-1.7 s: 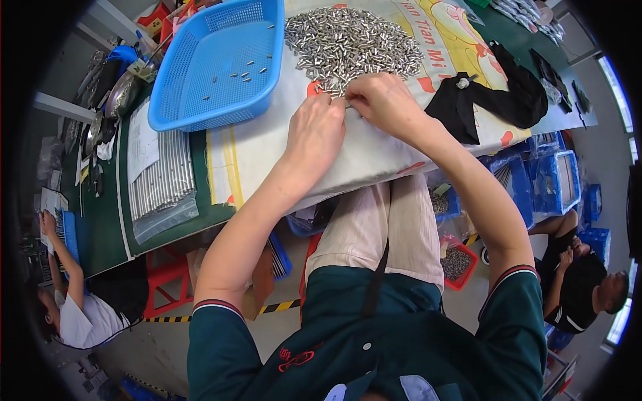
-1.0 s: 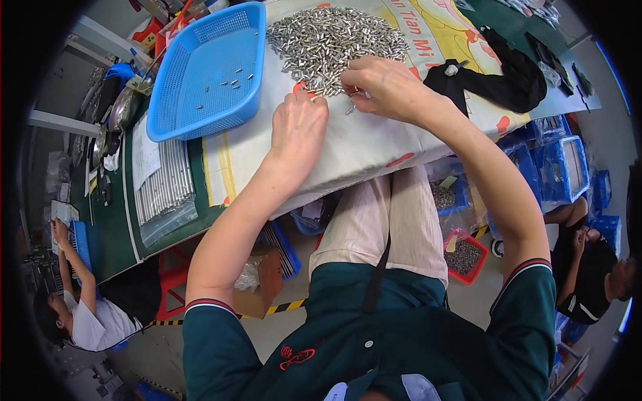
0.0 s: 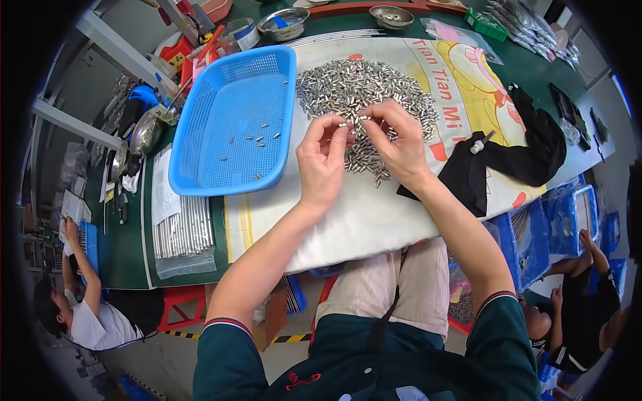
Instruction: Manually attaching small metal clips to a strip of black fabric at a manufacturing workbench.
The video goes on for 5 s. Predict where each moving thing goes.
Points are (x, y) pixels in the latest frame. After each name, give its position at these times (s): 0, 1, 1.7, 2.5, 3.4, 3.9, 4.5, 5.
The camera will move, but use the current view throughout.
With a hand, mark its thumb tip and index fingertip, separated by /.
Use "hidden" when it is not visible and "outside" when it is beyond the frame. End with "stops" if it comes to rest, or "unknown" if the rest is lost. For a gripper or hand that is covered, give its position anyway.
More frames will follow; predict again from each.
bunch of small silver metal pieces: (353, 122) (353, 127) (355, 133) (357, 139) (354, 134) (355, 135) (355, 145) (354, 156)
left hand: (343, 128)/(343, 123) (345, 132)/(347, 123) (347, 138)/(352, 133) (344, 137)/(354, 138) (349, 139)/(351, 130) (346, 137)/(351, 133) (340, 143)/(355, 143) (341, 147)/(360, 151)
right hand: (361, 124)/(361, 117) (352, 135)/(352, 128) (357, 137)/(356, 139) (362, 134)/(363, 142) (357, 142)/(357, 135) (357, 140)/(358, 137) (359, 138)/(362, 142) (372, 114)/(374, 124)

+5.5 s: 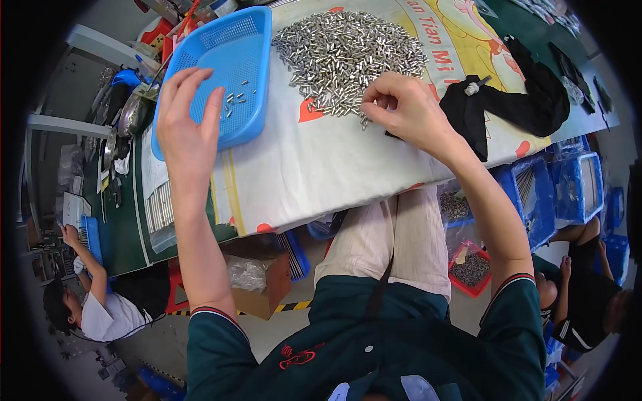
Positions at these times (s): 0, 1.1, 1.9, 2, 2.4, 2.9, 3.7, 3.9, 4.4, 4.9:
left hand: (220, 87)/(215, 75) (320, 129)/(320, 125) (320, 116)/(326, 110) (322, 117)/(326, 110) (314, 122)/(317, 120) (329, 95)/(330, 88) (339, 83)/(341, 73) (342, 84)/(346, 72) (341, 86)/(348, 78) (344, 88)/(352, 86)
right hand: (370, 105)/(372, 103) (363, 100)/(367, 96) (364, 110)/(362, 105) (361, 112)/(360, 110) (345, 115)/(341, 117) (356, 89)/(354, 82) (355, 87)/(351, 79) (355, 86)/(352, 78) (353, 89)/(357, 83) (357, 91)/(357, 90)

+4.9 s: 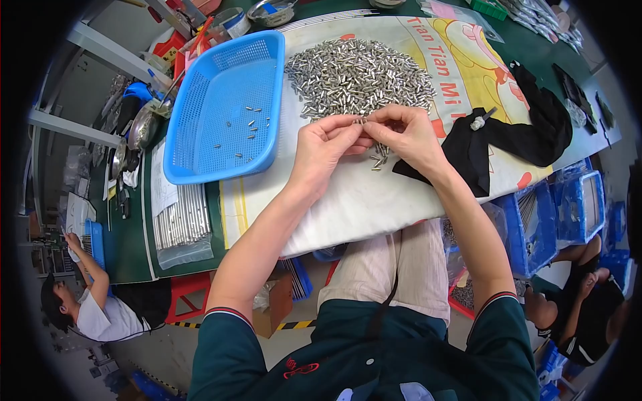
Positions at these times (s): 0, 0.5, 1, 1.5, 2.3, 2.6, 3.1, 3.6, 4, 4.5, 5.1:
bunch of small silver metal pieces: (360, 121) (363, 127) (361, 130) (362, 132) (360, 130) (362, 131) (367, 136) hidden hidden hidden hidden
left hand: (353, 124)/(360, 121) (348, 124)/(361, 127) (347, 127)/(361, 131) (345, 128)/(364, 131) (346, 127)/(360, 131) (350, 127)/(363, 131) (353, 127)/(368, 129) (214, 84)/(206, 73) (323, 167)/(323, 159) (364, 168)/(364, 156) (360, 179)/(359, 170)
right hand: (364, 126)/(365, 125) (367, 123)/(369, 130) (367, 124)/(371, 130) (378, 121)/(370, 127) (372, 128)/(363, 127) (374, 129)/(365, 128) (392, 114)/(387, 117) (380, 114)/(381, 115) (397, 155)/(397, 149) (384, 163)/(386, 155) (393, 154)/(393, 153)

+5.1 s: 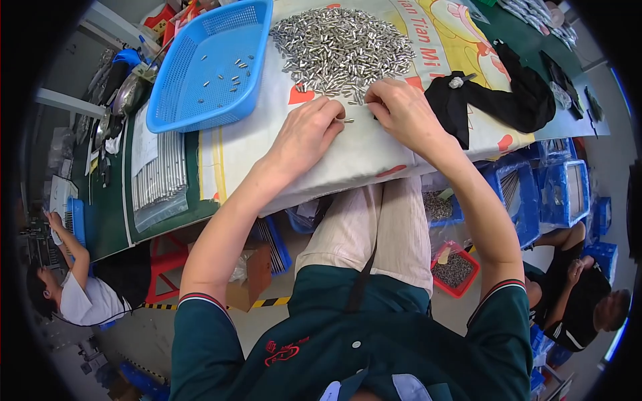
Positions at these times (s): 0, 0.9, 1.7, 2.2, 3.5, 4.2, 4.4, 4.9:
small blade tool with taped handle: (460, 80) (460, 80) (460, 80) (460, 80) (512, 82) (462, 118) (460, 117) (456, 117)
left hand: (337, 127)/(337, 118) (339, 117)/(339, 115) (327, 120)/(332, 114) (338, 109)/(340, 103) (412, 121)/(413, 115) (406, 120)/(408, 117) stops
right hand: (371, 104)/(371, 104) (380, 104)/(379, 101) (366, 101)/(368, 97) (367, 94)/(367, 92) (535, 85)/(520, 75) (483, 78)/(474, 112) stops

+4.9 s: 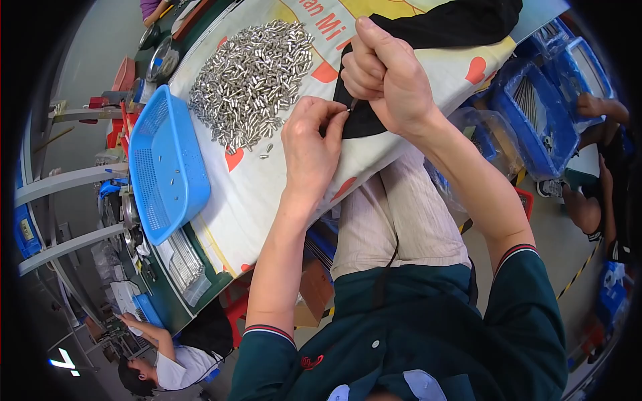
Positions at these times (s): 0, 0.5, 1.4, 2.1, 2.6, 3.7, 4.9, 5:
small blade tool with taped handle: (354, 101) (353, 102) (365, 60) (344, 55) (334, 53) stops
small silver metal piece: (348, 111) (350, 110) (350, 106) (270, 184) hidden hidden hidden hidden
left hand: (339, 115)/(338, 112) (340, 114)/(338, 110) (341, 112)/(339, 108) (267, 189)/(265, 186) (256, 184)/(256, 180) (263, 158)/(265, 155) (267, 159)/(267, 157) (267, 161)/(267, 159)
right hand: (358, 21)/(385, 74) (361, 20)/(382, 73) outside/(376, 38) (317, 70)/(315, 67) (278, 141)/(279, 140) (294, 104)/(295, 102) (292, 114)/(289, 113) (291, 115)/(288, 113)

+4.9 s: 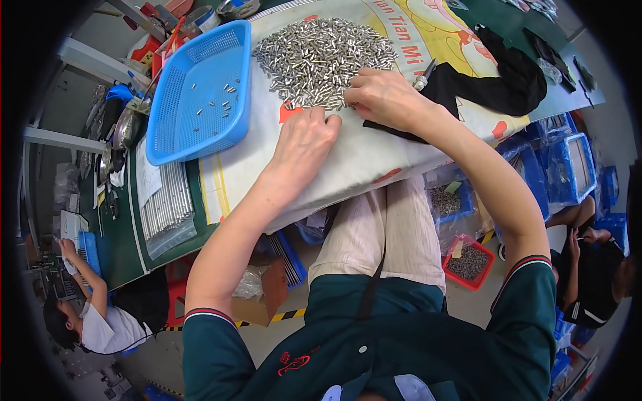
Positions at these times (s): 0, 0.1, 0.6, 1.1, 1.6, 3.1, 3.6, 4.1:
left hand: (318, 132)/(319, 130) (317, 133)/(319, 132) (320, 119)/(320, 115) (335, 111)/(337, 105) (336, 110)/(337, 98) (321, 108)/(333, 109) stops
right hand: (358, 105)/(356, 103) (355, 106)/(353, 103) (353, 108)/(354, 107) (349, 111)/(347, 103) (350, 111)/(346, 103) (336, 110)/(342, 117) (338, 104)/(343, 117) (336, 104)/(345, 117)

